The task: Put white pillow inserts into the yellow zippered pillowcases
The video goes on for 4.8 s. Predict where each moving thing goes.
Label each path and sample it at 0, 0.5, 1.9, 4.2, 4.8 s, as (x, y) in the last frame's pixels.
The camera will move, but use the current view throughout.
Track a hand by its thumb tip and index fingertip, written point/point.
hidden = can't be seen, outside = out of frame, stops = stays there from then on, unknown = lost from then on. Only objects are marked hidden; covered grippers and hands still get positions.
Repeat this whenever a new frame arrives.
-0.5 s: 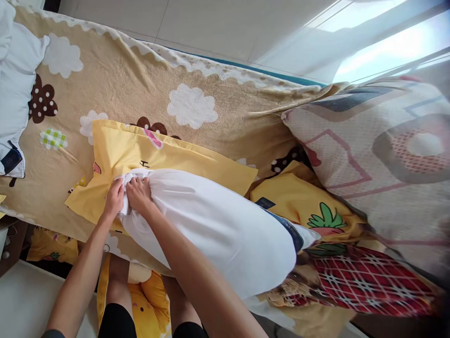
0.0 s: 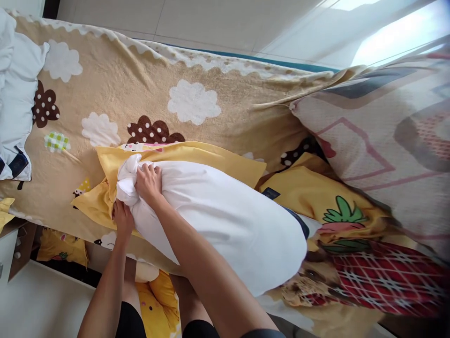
white pillow insert: (219, 223) (223, 237) (229, 228) hidden (234, 234)
yellow bunny-print pillowcase: hidden hidden hidden (182, 168) (171, 164)
right hand: (142, 180)/(137, 175) (157, 212)/(149, 216) (146, 233)/(134, 212) unknown

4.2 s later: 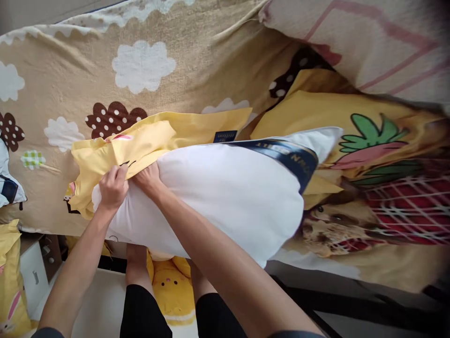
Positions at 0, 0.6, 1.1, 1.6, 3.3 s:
white pillow insert: hidden (209, 200) (215, 202) (204, 202) (186, 217)
yellow bunny-print pillowcase: (137, 150) (130, 149) (122, 143) (119, 145) (105, 157)
left hand: (114, 173)/(122, 165) (108, 180)/(108, 175) (113, 212)/(111, 211) (113, 204)/(105, 199) (110, 238)/(114, 246)

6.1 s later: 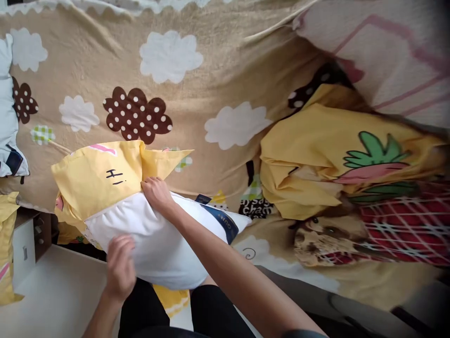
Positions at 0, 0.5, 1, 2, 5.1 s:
white pillow insert: (165, 239) (164, 246) (168, 245) (168, 232) (149, 229)
yellow bunny-print pillowcase: (105, 177) (107, 180) (112, 186) hidden hidden
left hand: (126, 254)/(137, 246) (132, 195)/(131, 190) (141, 205)/(140, 193) unknown
right hand: (145, 189)/(144, 193) (168, 195)/(166, 199) (178, 195)/(172, 192) (137, 243)/(126, 244) (101, 250)/(96, 240)

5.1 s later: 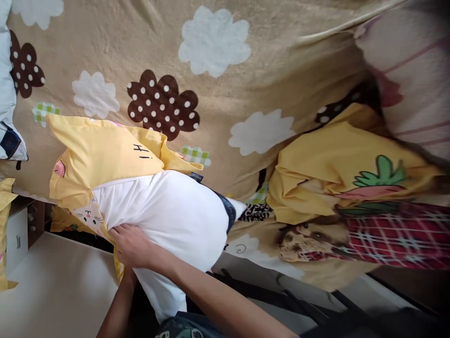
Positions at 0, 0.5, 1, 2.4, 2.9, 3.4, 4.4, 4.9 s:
white pillow insert: (169, 227) (152, 223) (410, 239) (325, 325) (222, 297) (214, 309) (235, 336) (234, 321)
yellow bunny-print pillowcase: hidden (105, 152) (251, 283) (199, 187) (188, 200) (190, 220) (229, 228) (227, 220)

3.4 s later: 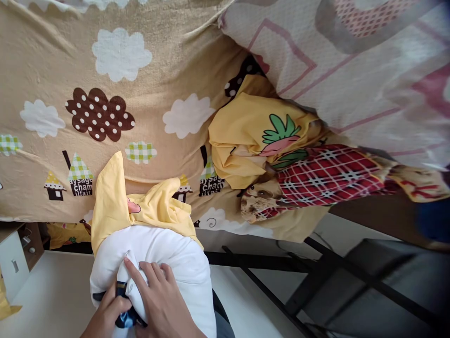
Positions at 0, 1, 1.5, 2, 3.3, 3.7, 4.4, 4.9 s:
white pillow insert: (155, 277) (161, 292) (158, 279) (155, 267) (142, 212) (153, 204) (140, 177) (128, 183)
yellow bunny-print pillowcase: (137, 208) (137, 206) (141, 201) (141, 195) (119, 170) (125, 164) (121, 160) (119, 165)
left hand: (123, 297)/(128, 275) (134, 230)/(142, 226) (130, 235)/(129, 230) (115, 226)/(119, 227) (99, 207)/(100, 200) (107, 191)/(109, 200) (92, 189)/(90, 192) (90, 167)/(90, 172)
right hand: (134, 320)/(125, 258) (144, 259)/(135, 249) unknown

